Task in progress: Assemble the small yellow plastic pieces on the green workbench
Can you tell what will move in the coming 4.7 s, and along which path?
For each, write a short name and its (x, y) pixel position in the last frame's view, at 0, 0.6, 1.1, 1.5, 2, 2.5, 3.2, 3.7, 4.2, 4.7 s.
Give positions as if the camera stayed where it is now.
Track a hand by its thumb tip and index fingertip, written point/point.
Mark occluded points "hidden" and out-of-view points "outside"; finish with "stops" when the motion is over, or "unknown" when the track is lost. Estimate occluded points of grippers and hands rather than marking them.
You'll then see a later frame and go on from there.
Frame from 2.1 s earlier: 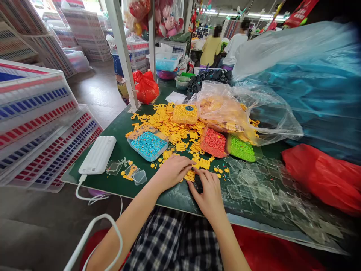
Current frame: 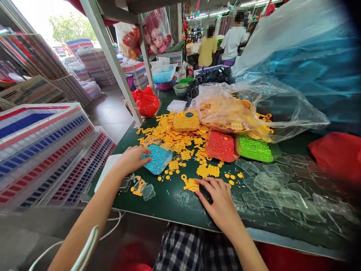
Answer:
left hand: (151, 158)/(150, 156) (154, 163)/(151, 162) (155, 160)/(156, 151) (157, 160)/(156, 159) (156, 153)/(154, 153) (195, 179)/(193, 178) (200, 183)/(202, 181) (198, 176)/(197, 177) (198, 176)/(197, 176) (185, 164)/(184, 164)
right hand: (197, 189)/(195, 181) (193, 192)/(186, 184) (199, 192)/(184, 187) (199, 190)/(188, 185) (199, 192)/(187, 185) (196, 189)/(196, 179) stops

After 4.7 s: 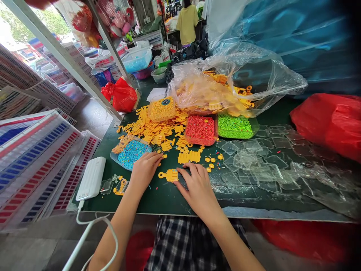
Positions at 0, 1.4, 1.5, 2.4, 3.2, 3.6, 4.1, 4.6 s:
left hand: (162, 157)/(164, 157) (171, 166)/(174, 164) (170, 165)/(172, 163) (174, 170)/(178, 171) (136, 145)/(137, 143) (166, 107)/(165, 109) (170, 114)/(169, 114) (173, 136)/(175, 138)

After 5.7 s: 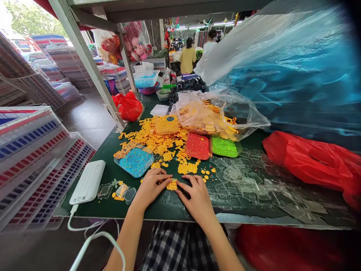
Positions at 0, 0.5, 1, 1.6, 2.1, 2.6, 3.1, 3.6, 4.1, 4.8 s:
left hand: (171, 178)/(174, 177) (172, 180)/(175, 177) (172, 180)/(178, 177) (168, 116)/(167, 118) (199, 135)/(198, 137) (206, 151)/(204, 149) (207, 141)/(204, 141) (174, 184)/(175, 185) (170, 181)/(173, 179) (183, 164)/(183, 163)

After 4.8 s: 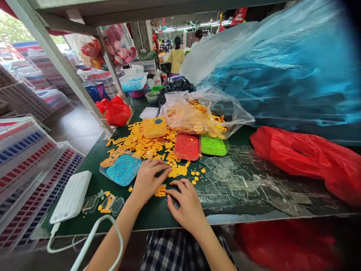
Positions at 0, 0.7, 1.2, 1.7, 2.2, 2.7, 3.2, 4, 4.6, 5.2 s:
clear plastic cover: hidden hidden hidden hidden hidden hidden hidden hidden (208, 160) (165, 200)
left hand: (170, 168)/(171, 167) (218, 148)/(213, 147) (219, 144)/(216, 145) (162, 186)/(162, 188) (161, 193)/(163, 194) (160, 198)/(163, 198) (157, 207)/(161, 208) (162, 206)/(165, 204) unknown
right hand: (170, 195)/(164, 192) (169, 193)/(167, 193) (171, 191)/(167, 192) (170, 196)/(165, 196) (170, 196)/(163, 194) (164, 197)/(159, 197) (158, 212)/(157, 207) (209, 143)/(209, 147) (205, 164)/(206, 158) (168, 201)/(168, 198)

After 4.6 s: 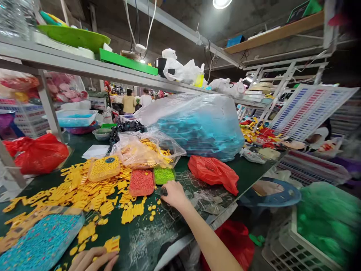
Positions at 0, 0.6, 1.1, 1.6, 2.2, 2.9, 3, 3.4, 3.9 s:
yellow plastic toy base with ring: (108, 251) (105, 255) (108, 250) (110, 252) (111, 251) (113, 253) (113, 253) (117, 250) (114, 259)
clear plastic cover: (162, 192) (120, 257) (110, 242) (112, 249) (112, 248) (114, 251) (116, 249) (119, 248) (117, 255)
right hand: (161, 197)/(161, 190) (124, 255)/(124, 253) (124, 242)/(125, 227) (121, 253)/(117, 238) (121, 251)/(119, 238) (122, 249)/(119, 239) (122, 247)/(120, 240) (119, 248)/(127, 258) (119, 252)/(124, 266)

